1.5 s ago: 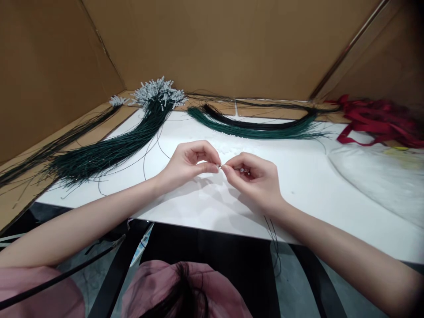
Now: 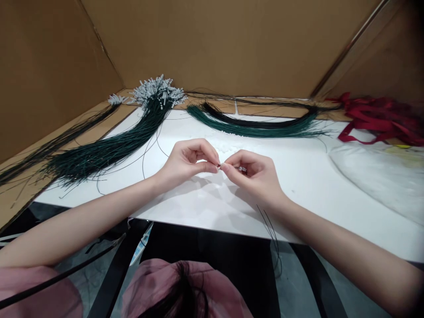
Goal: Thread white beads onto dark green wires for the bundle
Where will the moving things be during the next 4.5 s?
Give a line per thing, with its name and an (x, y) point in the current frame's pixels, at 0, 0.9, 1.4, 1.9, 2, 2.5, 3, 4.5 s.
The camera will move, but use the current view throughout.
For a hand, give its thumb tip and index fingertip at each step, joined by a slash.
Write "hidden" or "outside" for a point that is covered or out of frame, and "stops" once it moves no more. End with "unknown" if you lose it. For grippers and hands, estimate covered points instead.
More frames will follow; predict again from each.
left hand: (222, 172)/(216, 164) (221, 174)/(221, 160) (222, 174)/(222, 153) (220, 173)/(222, 154) (220, 173)/(222, 154) (221, 173)/(222, 156) (221, 174)/(223, 159) (224, 173)/(225, 154)

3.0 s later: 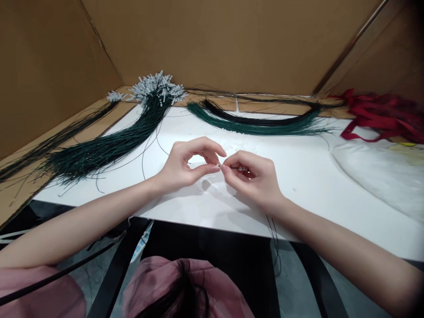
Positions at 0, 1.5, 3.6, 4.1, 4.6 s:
small bunch of dark green wires with white beads: (241, 170) (241, 172) (235, 176) (242, 151) (241, 153)
right hand: (225, 169)/(226, 176) (226, 169)/(225, 166) (223, 178)/(227, 181) (231, 149)/(236, 155) (231, 150)/(232, 158)

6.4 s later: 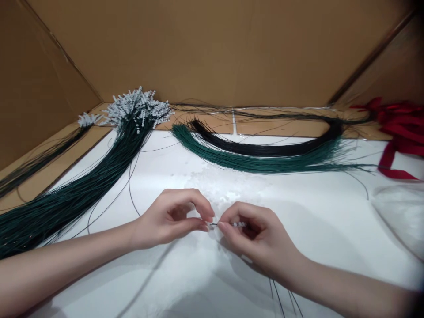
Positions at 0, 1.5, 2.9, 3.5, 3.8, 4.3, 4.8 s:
small bunch of dark green wires with white beads: (238, 225) (238, 229) (237, 231) stops
small white bead: (208, 223) (215, 228) (214, 233) (213, 233) (212, 233) hidden hidden
left hand: (207, 227)/(210, 220) (209, 231)/(220, 226) (209, 238)/(222, 229) (211, 238)/(223, 230) (213, 238)/(221, 231) (215, 243)/(218, 233) (215, 245)/(211, 241)
right hand: (219, 227)/(223, 235) (222, 234)/(225, 242) (220, 238)/(225, 245) (220, 239)/(225, 247) (218, 240)/(223, 248) stops

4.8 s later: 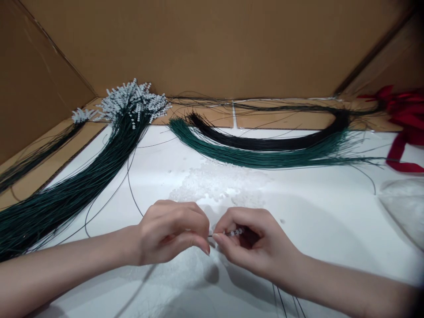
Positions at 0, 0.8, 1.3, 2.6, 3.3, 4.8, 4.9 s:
left hand: (212, 245)/(208, 241) (210, 248)/(208, 249) (213, 255)/(207, 244) (211, 244)/(213, 243) (211, 245)/(215, 241) stops
right hand: (214, 241)/(219, 246) (213, 250)/(221, 248) (214, 249)/(223, 249) (216, 246)/(222, 251) (217, 245)/(222, 250) stops

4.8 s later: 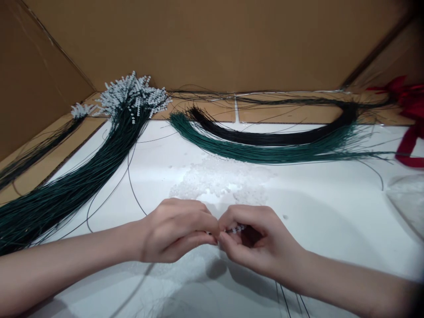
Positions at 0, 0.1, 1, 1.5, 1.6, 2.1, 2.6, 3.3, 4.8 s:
left hand: (213, 240)/(219, 237) (213, 238)/(217, 235) (211, 239)/(222, 234) (212, 236)/(222, 229) (212, 235)/(223, 229) (210, 237)/(222, 227) (202, 232)/(217, 222) (205, 230)/(214, 229) (203, 235)/(205, 236)
right hand: (219, 237)/(224, 247) (218, 237)/(223, 247) (219, 235)/(221, 244) (220, 232)/(227, 243) (220, 231)/(227, 243) (220, 230)/(225, 239) (220, 224)/(223, 235) (217, 234)/(216, 236) (214, 235)/(221, 239)

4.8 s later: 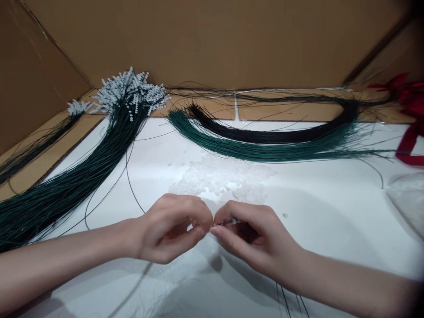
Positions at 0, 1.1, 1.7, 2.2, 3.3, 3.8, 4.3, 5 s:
left hand: (202, 233)/(204, 235) (197, 237)/(204, 236) (197, 237)/(203, 236) (197, 236)/(203, 237) (204, 236)/(216, 235) (202, 236)/(214, 238) (205, 237)/(214, 236) (202, 232)/(215, 234)
right hand: (214, 234)/(220, 237) (218, 232)/(221, 239) (218, 233)/(222, 241) (216, 235)/(224, 242) (218, 234)/(224, 242) (218, 235)/(226, 243) (217, 237)/(220, 241) (220, 232)/(227, 245)

